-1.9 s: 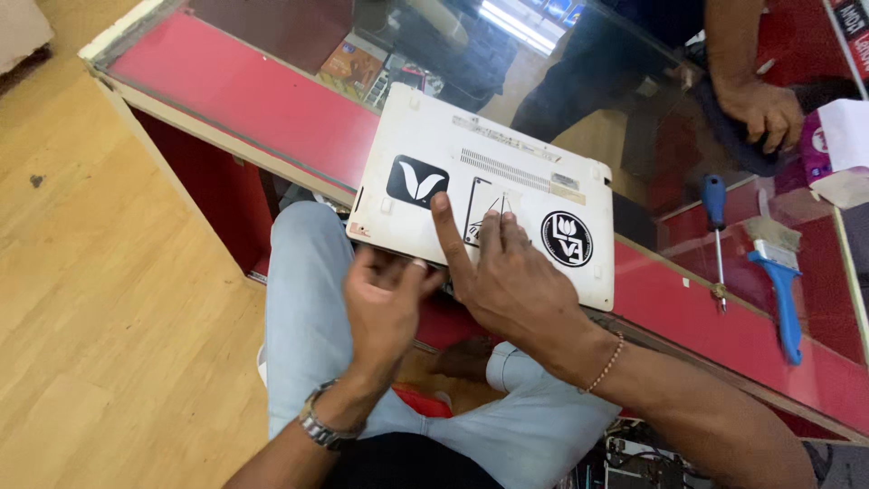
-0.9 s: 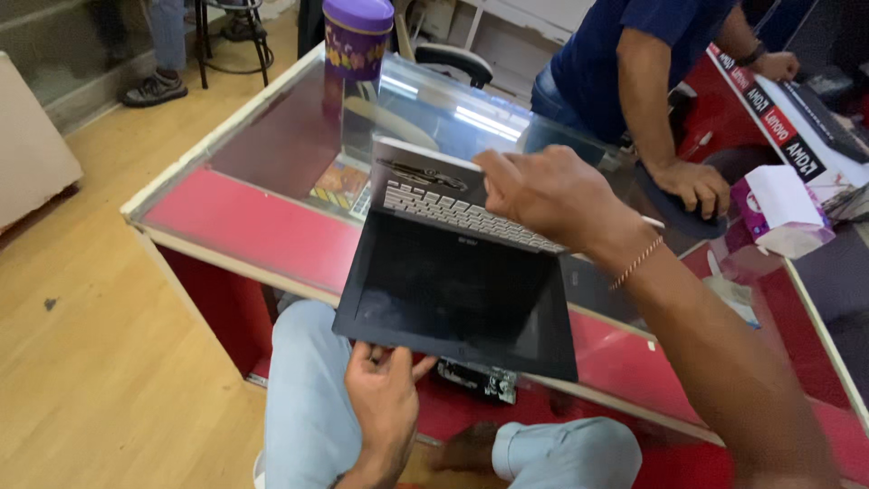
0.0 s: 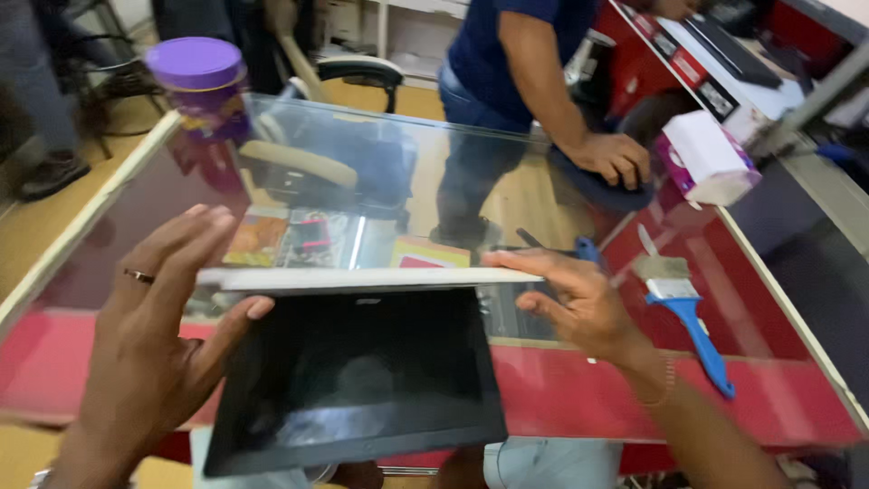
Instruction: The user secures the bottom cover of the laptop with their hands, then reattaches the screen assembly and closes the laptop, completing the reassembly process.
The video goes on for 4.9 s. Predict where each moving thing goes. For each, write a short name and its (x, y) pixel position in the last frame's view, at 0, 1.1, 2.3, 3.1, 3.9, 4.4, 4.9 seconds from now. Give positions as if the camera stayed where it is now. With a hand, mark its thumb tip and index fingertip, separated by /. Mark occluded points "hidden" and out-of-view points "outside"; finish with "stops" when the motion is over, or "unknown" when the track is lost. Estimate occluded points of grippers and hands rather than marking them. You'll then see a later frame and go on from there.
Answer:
white ASUS laptop with stickers: (364, 326) (380, 279) (325, 313) (269, 332) (376, 285) (359, 278) (385, 282)
left hand: (260, 307)/(230, 239) (478, 315)/(460, 274) (288, 323)/(260, 281) (220, 325)/(225, 303) (354, 355)/(323, 313) (332, 356)/(317, 331) (311, 374)/(321, 322)
right hand: (520, 305)/(497, 264) (507, 317)/(494, 285) (426, 300)/(409, 278) (291, 327)/(279, 288) (418, 268)/(403, 261) (340, 371)/(334, 332) (428, 330)/(426, 221)

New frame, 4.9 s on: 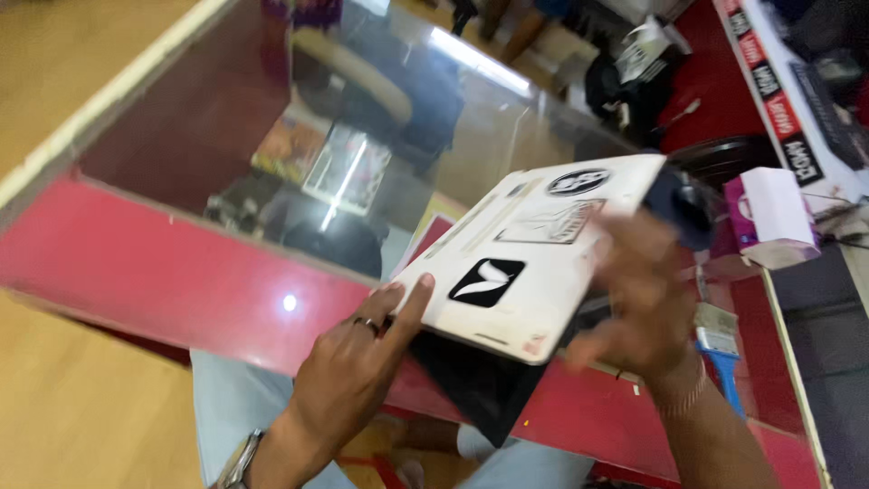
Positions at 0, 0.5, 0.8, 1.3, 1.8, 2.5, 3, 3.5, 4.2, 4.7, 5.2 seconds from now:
white ASUS laptop with stickers: (523, 278) (499, 271) (496, 274) (534, 294) (589, 299) (643, 344) (636, 353) (651, 357) (635, 364) (570, 313) (548, 297)
left hand: (391, 339)/(427, 293) (366, 284)/(367, 253) (467, 382)/(457, 314) (510, 465)/(530, 382) (501, 401)/(502, 373) (791, 389)/(705, 363) (806, 343)/(704, 346) (838, 301)/(702, 295) (836, 278)/(731, 302) outside/(746, 334) (820, 422)/(722, 372)
right hand: (575, 354)/(607, 234) (655, 209)/(647, 178) (660, 274)/(655, 259) (674, 350)/(704, 368) (693, 369)/(703, 352) (590, 390)/(609, 364) (565, 404)/(600, 359) (578, 411)/(616, 400) (575, 395)/(607, 387) (556, 382)/(570, 391) (562, 375)/(573, 400)

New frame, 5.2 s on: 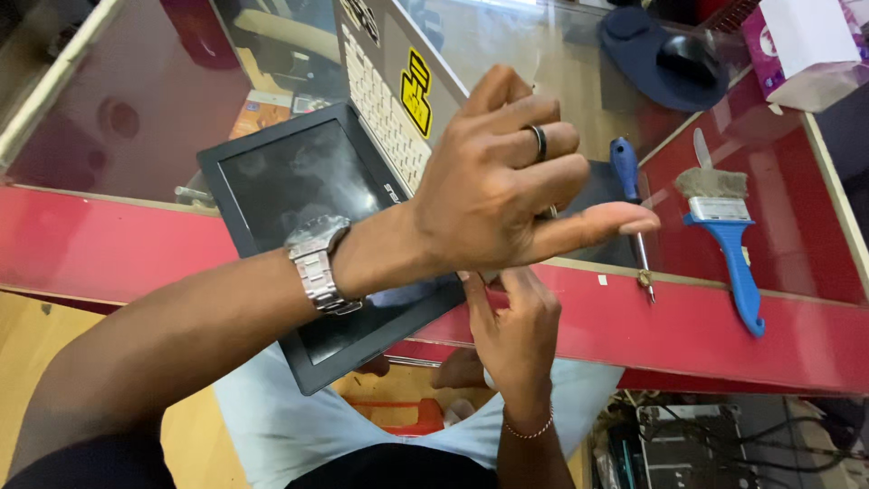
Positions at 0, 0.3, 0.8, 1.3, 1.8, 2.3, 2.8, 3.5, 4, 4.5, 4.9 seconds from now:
white ASUS laptop with stickers: (380, 183) (399, 206) (432, 161) (405, 172) (388, 163) (364, 182) (420, 159) (329, 186) (387, 167) (398, 174) (404, 177)
left hand: (654, 237)/(541, 209) (379, 73)/(376, 72) (319, 165)/(299, 150) (296, 246)/(252, 237) (299, 148)/(281, 162) (277, 213)/(251, 247) (350, 281)/(324, 239) (353, 280)/(325, 272) (324, 303)/(315, 259) (369, 291)/(346, 213) (359, 293)/(348, 216)
right hand: (468, 274)/(490, 298) (469, 274)/(484, 276) (549, 216)/(560, 242) (504, 129)/(513, 124) (410, 215)/(405, 193) (383, 239)/(373, 197) (464, 240)/(447, 217) (276, 241)/(285, 129) (385, 317)/(397, 253) (386, 314)/(379, 286) (421, 302)/(378, 286)

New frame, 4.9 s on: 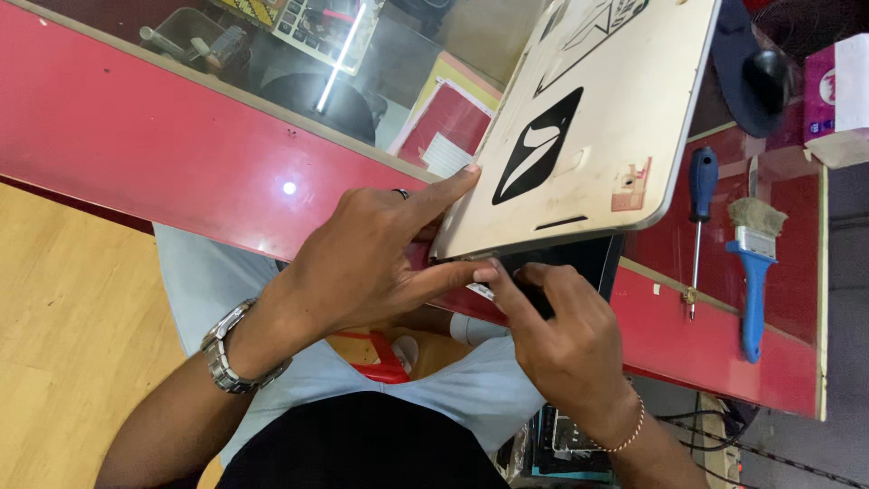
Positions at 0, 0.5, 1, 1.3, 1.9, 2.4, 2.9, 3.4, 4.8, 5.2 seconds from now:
white ASUS laptop with stickers: (570, 149) (573, 146) (571, 152) (547, 178) (537, 187) (541, 183) (534, 201) (524, 212) (527, 243) (543, 255)
left hand: (483, 282)/(477, 176) (478, 284)/(473, 178) (476, 290)/(478, 185) (472, 297)/(415, 243) (470, 317)/(488, 296) (463, 315)/(469, 308) (480, 291)/(500, 295) (538, 331)/(540, 325) (515, 322)/(516, 321) (501, 309)/(506, 312)
right hand: (516, 292)/(488, 269) (512, 291)/(478, 273) (476, 299)/(473, 290) (505, 321)/(525, 282) (530, 329)/(534, 312) (559, 353)/(575, 334) (569, 356)/(575, 337) (570, 357)/(576, 341) (545, 355)/(558, 332) (555, 337)/(561, 341)

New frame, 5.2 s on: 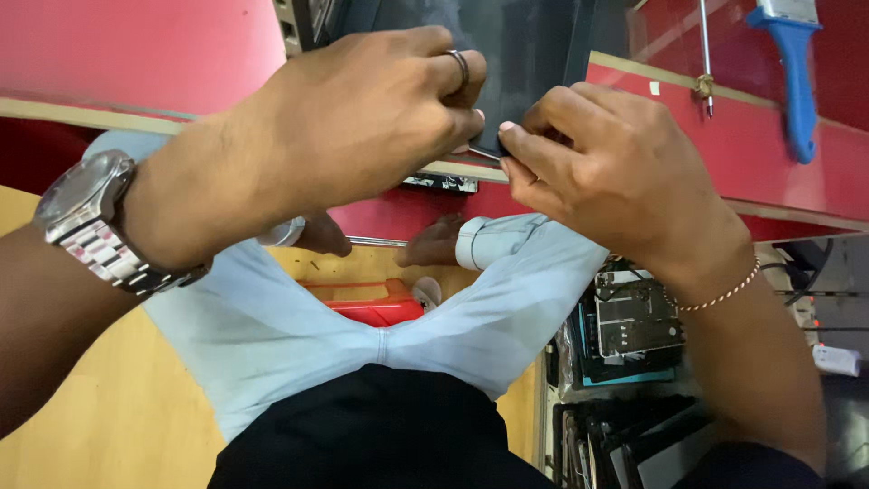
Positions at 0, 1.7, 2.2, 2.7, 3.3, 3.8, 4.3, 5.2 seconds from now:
white ASUS laptop with stickers: (462, 27) (515, 133) (519, 138) (429, 42) outside outside outside outside
right hand: (511, 145)/(518, 145) (556, 143)/(538, 124) (536, 163)/(555, 127) (552, 171)/(547, 160) (479, 155)/(491, 117) (449, 121)/(452, 111) (309, 124)/(334, 70) (543, 186)/(570, 116)

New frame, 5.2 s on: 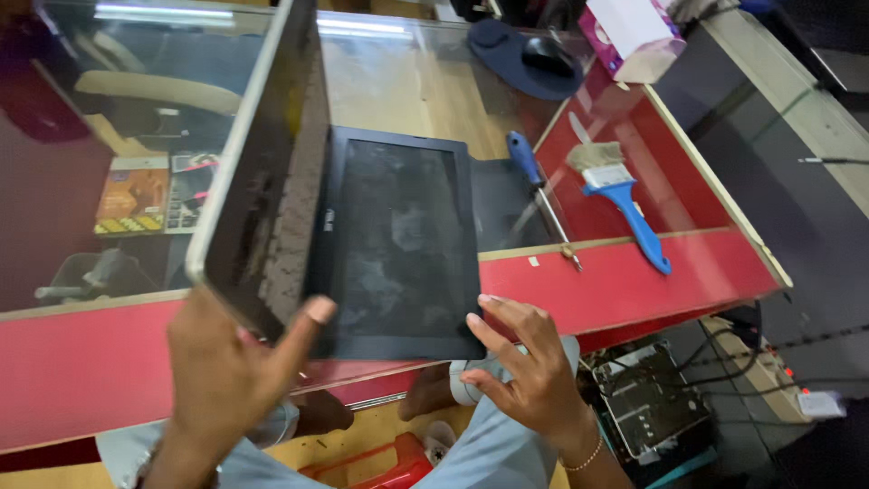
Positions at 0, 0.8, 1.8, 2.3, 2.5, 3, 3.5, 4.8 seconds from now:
white ASUS laptop with stickers: (333, 217) (316, 226) (257, 258) (243, 266) (265, 266) (326, 232) (332, 207) (315, 182)
left hand: (319, 306)/(278, 274) (198, 301)/(201, 290) (44, 247)/(70, 289) (27, 260)/(66, 292) (54, 323)/(108, 305) (363, 429)/(320, 396) (488, 461)/(497, 436) (239, 187)/(159, 133)
right hand: (465, 379)/(468, 324) (435, 392)/(436, 380) (319, 225)/(310, 235) (352, 185)/(345, 144) (390, 415)/(398, 306) (447, 290)/(448, 289) (452, 187)/(466, 163) (381, 164)/(469, 86)

